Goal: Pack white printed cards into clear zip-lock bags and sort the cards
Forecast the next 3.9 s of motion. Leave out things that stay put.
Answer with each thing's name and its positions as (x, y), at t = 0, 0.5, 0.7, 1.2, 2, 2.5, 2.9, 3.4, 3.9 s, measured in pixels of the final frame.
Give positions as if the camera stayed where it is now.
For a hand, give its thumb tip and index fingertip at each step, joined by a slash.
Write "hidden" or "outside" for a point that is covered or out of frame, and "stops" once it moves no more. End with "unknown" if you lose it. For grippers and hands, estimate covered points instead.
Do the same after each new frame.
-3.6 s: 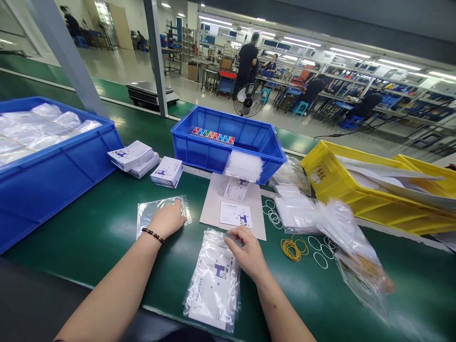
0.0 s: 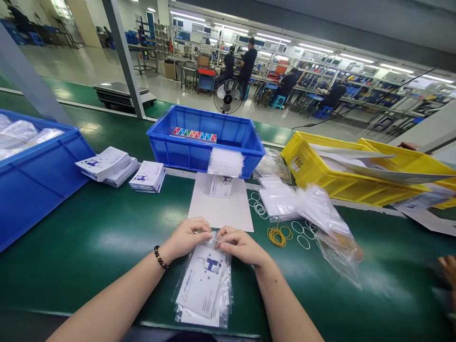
stack of bagged cards: (204, 295) (204, 295) (204, 295) (206, 281) (210, 303) (223, 289) (224, 289) (225, 280) (233, 201)
left hand: (213, 235)/(210, 239) (211, 237)/(207, 239) (212, 240)/(208, 242) (201, 260)/(202, 236) (201, 283)/(188, 244) (209, 267)/(212, 247) (210, 271)/(210, 248) (218, 273)/(219, 259) (227, 202)/(227, 196)
right hand: (218, 244)/(217, 250) (217, 238)/(219, 239) (216, 238)/(220, 243) (214, 252)/(213, 235) (218, 254)/(218, 255) (237, 269)/(246, 236) (237, 294)/(250, 238) (223, 280)/(230, 250) (230, 209)/(227, 206)

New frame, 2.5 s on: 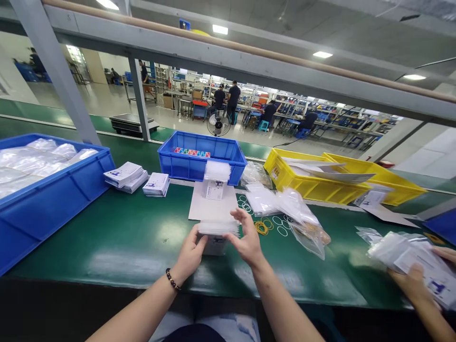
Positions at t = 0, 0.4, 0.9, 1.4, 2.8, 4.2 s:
stack of bagged cards: (217, 236) (219, 239) (220, 242) (224, 193) (218, 176) (216, 177)
left hand: (208, 233)/(209, 224) (209, 233)/(208, 223) (214, 233)/(214, 229) (218, 191)/(218, 188) (215, 166)/(207, 159) (221, 202)/(220, 195)
right hand: (226, 231)/(232, 213) (226, 245)/(236, 218) (218, 251)/(223, 230) (222, 203)/(220, 202) unknown

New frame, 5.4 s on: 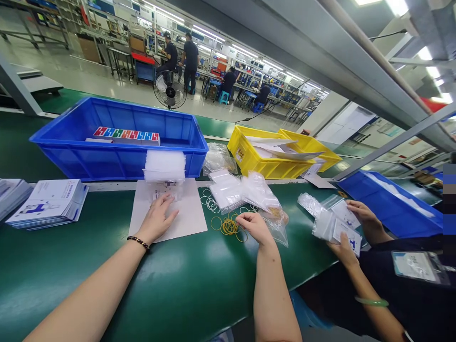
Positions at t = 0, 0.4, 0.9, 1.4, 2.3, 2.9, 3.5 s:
right hand: (235, 218)/(237, 225) (229, 231)/(228, 232) (229, 225)/(228, 227) (229, 224)/(227, 226) (242, 217)/(239, 219) (242, 220)/(241, 222) (234, 210)/(230, 206)

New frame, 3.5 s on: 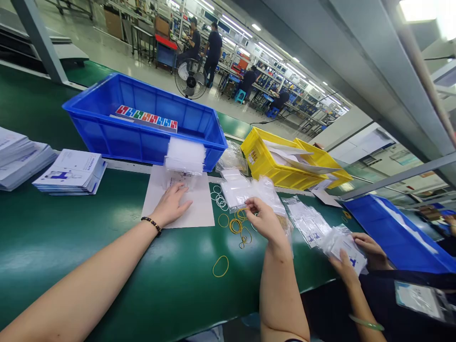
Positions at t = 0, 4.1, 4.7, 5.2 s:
stack of bagged cards: (185, 163) hidden (138, 258) (126, 258)
yellow rubber band: (242, 212) hidden hidden (118, 264)
yellow rubber band: hidden hidden (246, 244) (214, 333)

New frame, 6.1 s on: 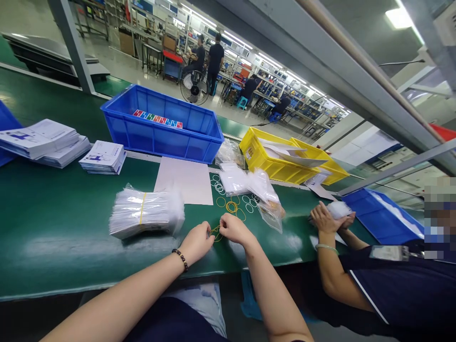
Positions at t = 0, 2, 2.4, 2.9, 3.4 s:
stack of bagged cards: (146, 213) (154, 209) (146, 211) (163, 216) (162, 221)
yellow rubber band: (142, 212) (148, 207) (140, 207) (169, 206) hidden
left hand: (212, 236)/(213, 234) (131, 187)/(131, 196) (120, 194)/(136, 193) (154, 218)/(138, 189) (168, 191)/(157, 184)
right hand: (224, 229)/(222, 230) (174, 190)/(174, 191) (163, 228)/(160, 183) (168, 225)/(178, 182) (167, 192)/(172, 191)

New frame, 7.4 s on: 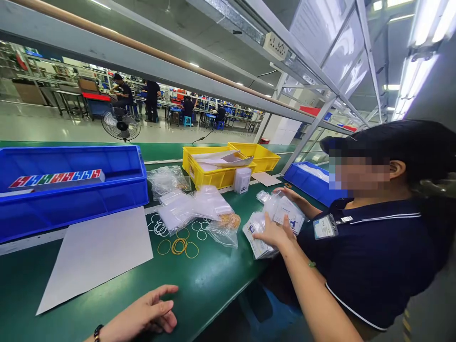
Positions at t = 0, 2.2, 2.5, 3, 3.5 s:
stack of bagged cards: (261, 235) hidden hidden (216, 261) (216, 261)
stack of white printed cards: hidden outside outside (59, 285) (61, 278)
left hand: (174, 297)/(179, 290) (90, 297)/(90, 301) (61, 276)/(76, 283) (17, 298)/(76, 266) (30, 300)/(73, 265)
right hand: (255, 232)/(268, 210) outside outside (83, 255)/(100, 240) (99, 260)/(96, 264)

